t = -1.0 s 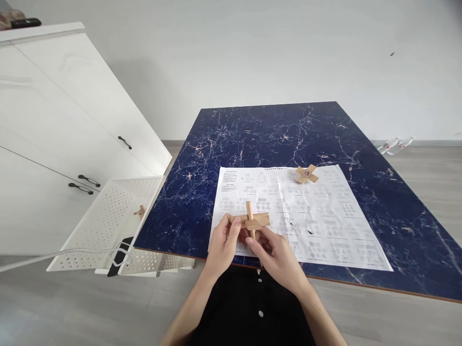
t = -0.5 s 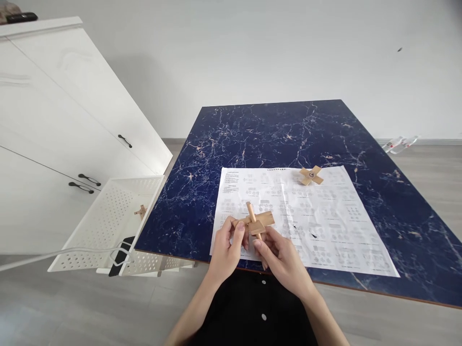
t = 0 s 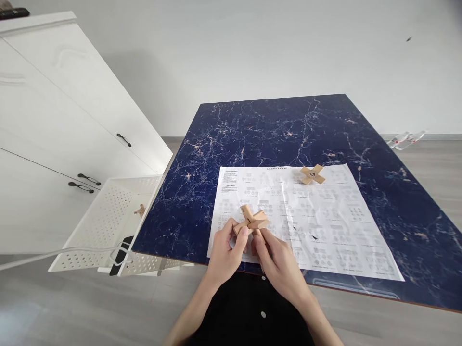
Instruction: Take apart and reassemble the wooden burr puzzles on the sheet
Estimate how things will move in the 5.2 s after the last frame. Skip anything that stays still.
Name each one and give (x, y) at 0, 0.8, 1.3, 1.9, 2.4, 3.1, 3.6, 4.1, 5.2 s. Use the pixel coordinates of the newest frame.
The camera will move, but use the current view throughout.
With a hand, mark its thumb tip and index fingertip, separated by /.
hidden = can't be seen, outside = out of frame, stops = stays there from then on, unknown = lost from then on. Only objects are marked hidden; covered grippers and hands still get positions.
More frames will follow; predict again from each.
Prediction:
flat wooden slat with side notch: (252, 222) (255, 221) (255, 225) (247, 222) (242, 221) (220, 198) stops
flat wooden slat marked 3: (258, 220) (250, 228) (250, 233) (249, 232) (254, 226) (256, 230) (255, 229) stops
flat slotted wooden slat marked 2: (248, 215) (252, 217) (252, 221) (254, 228) (258, 234) (261, 224) stops
left hand: (247, 226)/(242, 242) (250, 232)/(249, 255) (253, 238)/(243, 211) (257, 240)/(242, 210) (243, 231)/(237, 209) (228, 208)/(205, 191) (228, 208)/(215, 195) (229, 215)/(233, 220) (247, 234)/(240, 242)
right hand: (255, 236)/(255, 252) (265, 235)/(256, 237) (267, 239)/(257, 232) (264, 241)/(255, 228) (262, 241)/(254, 230) (268, 236)/(259, 232) (268, 236)/(257, 230) stops

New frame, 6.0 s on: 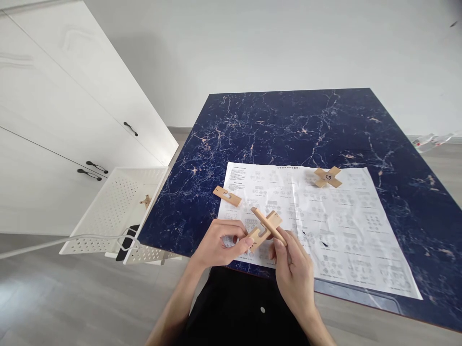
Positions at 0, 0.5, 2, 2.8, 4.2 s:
flat wooden slat marked 3: (263, 232) (265, 236) (262, 239) (253, 252) (228, 207)
flat slotted wooden slat marked 2: (269, 226) (270, 225) (272, 226) (285, 218) (276, 221)
left hand: (255, 238)/(245, 254) (256, 246)/(246, 265) (264, 251)/(249, 281) (253, 266)/(232, 302) (220, 200)/(212, 215)
right hand: (278, 240)/(267, 230) (280, 238)/(269, 236) (282, 237)/(274, 234) (294, 230)/(281, 238) (284, 233)/(275, 241)

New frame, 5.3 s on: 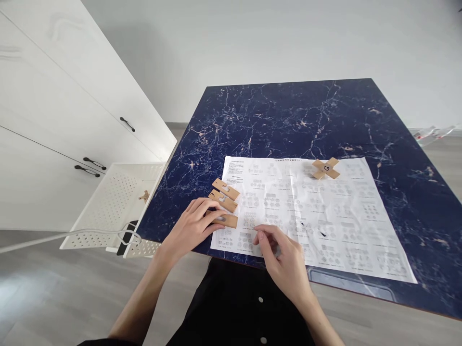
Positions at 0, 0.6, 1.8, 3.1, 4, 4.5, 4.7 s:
flat wooden slat with side notch: (226, 188) (226, 188) (225, 177) stops
flat wooden slat marked 3: (224, 200) (226, 200) (225, 186) stops
flat slotted wooden slat marked 2: (224, 219) (223, 214) (228, 195) stops
left hand: (223, 224)/(227, 215) (221, 218)/(224, 207) (224, 201)/(215, 176) (219, 205)/(212, 186) (218, 204)/(212, 186) (218, 201)/(212, 187) (217, 200)/(213, 187)

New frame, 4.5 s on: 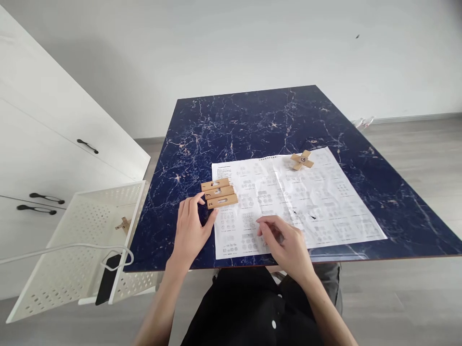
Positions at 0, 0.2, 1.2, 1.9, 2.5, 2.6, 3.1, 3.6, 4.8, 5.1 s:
notched wooden block: (302, 161) (302, 161) (294, 160) (246, 222) (249, 224) (249, 224) (247, 229) (249, 230) (267, 244) (265, 248)
notched wooden block: (299, 163) (299, 163) (290, 164) (247, 231) (247, 234) (247, 235) (244, 239) (248, 242) (265, 257) (262, 262)
notched wooden block with black markings: (303, 159) (303, 159) (300, 157) (244, 218) (245, 221) (245, 221) (242, 225) (245, 227) (260, 236) (258, 239)
left hand: (215, 210)/(207, 197) (214, 209)/(207, 197) (211, 208)/(202, 193) (256, 241)/(243, 207) (254, 240)/(246, 210) (256, 240)/(249, 212) (251, 242)/(250, 221) (258, 253)/(250, 215) (254, 234)/(276, 248) (251, 236)/(274, 257)
right hand: (262, 224)/(257, 228) (264, 223)/(259, 227) (294, 157)/(294, 157) (255, 220)/(251, 218) (259, 228)/(254, 224) (260, 228)/(255, 224) (258, 235)/(253, 228) (257, 229)/(258, 234) (273, 235)/(265, 235) (273, 238)/(265, 240)

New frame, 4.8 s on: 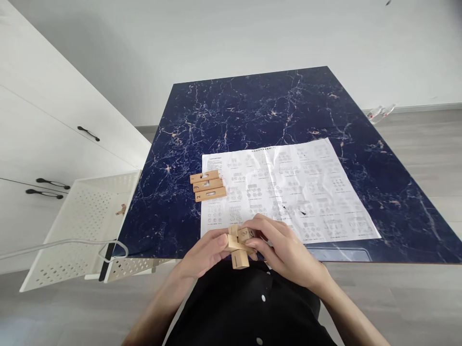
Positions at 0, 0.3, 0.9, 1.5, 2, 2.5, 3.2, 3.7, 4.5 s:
notched wooden block: (242, 245) (239, 248) (241, 245) (243, 233) (241, 228) (247, 205) (210, 198) stops
notched wooden block: (240, 258) (236, 261) (234, 260) (234, 249) (236, 246) (217, 228) (211, 216) (219, 214) (221, 214)
notched wooden block with black markings: (237, 236) (234, 240) (237, 238) (236, 228) (230, 229) (212, 216) (199, 210) (209, 209) (207, 215)
left hand: (228, 235)/(254, 248) (226, 236)/(250, 258) (228, 236)/(247, 249) (224, 216)/(249, 229) (228, 221)/(238, 231) (206, 210)/(214, 224) (192, 206)/(204, 214) (204, 209)/(211, 205) (194, 211)/(214, 214)
right hand: (248, 237)/(241, 236) (248, 240)/(240, 241) (247, 239)/(244, 242) (247, 241)/(246, 235) (246, 237)/(246, 233) (253, 216)/(253, 219) (227, 208)/(221, 208) (221, 220)/(220, 225) (224, 219)/(219, 219)

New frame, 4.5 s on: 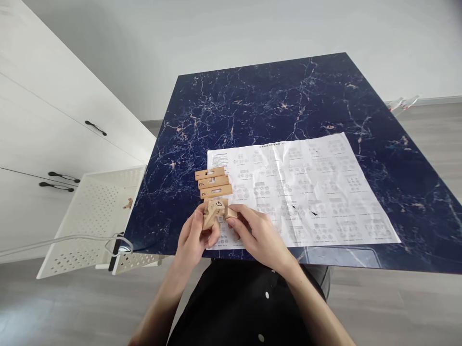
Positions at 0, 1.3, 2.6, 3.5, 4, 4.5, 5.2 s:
flat wooden slat with side notch: (209, 173) (209, 173) (209, 173) (209, 173) (209, 173) (210, 163) (210, 163)
flat wooden slat marked 3: (213, 182) (213, 182) (213, 182) (213, 182) (213, 182) (213, 172) (213, 171)
flat slotted wooden slat marked 2: (216, 191) (216, 191) (216, 191) (216, 191) (216, 191) (215, 181) (214, 181)
notched wooden block: (221, 200) (221, 200) (221, 200) (221, 200) (221, 200) (213, 186) (212, 188)
notched wooden block: (227, 212) (218, 208) (211, 206) (210, 204) (210, 204) (210, 196) (209, 196)
notched wooden block with black markings: (212, 213) (218, 218) (212, 214) (211, 212) (211, 212) (210, 202) (209, 203)
left hand: (199, 209)/(219, 212) (215, 222)/(215, 219) (211, 218)/(205, 201) (197, 209)/(183, 224) (212, 223)/(210, 239) (213, 218)/(214, 219) (212, 218)/(207, 230)
right hand: (230, 218)/(224, 217) (249, 216)/(245, 208) (267, 218)/(262, 216) (266, 221)/(261, 219) stops

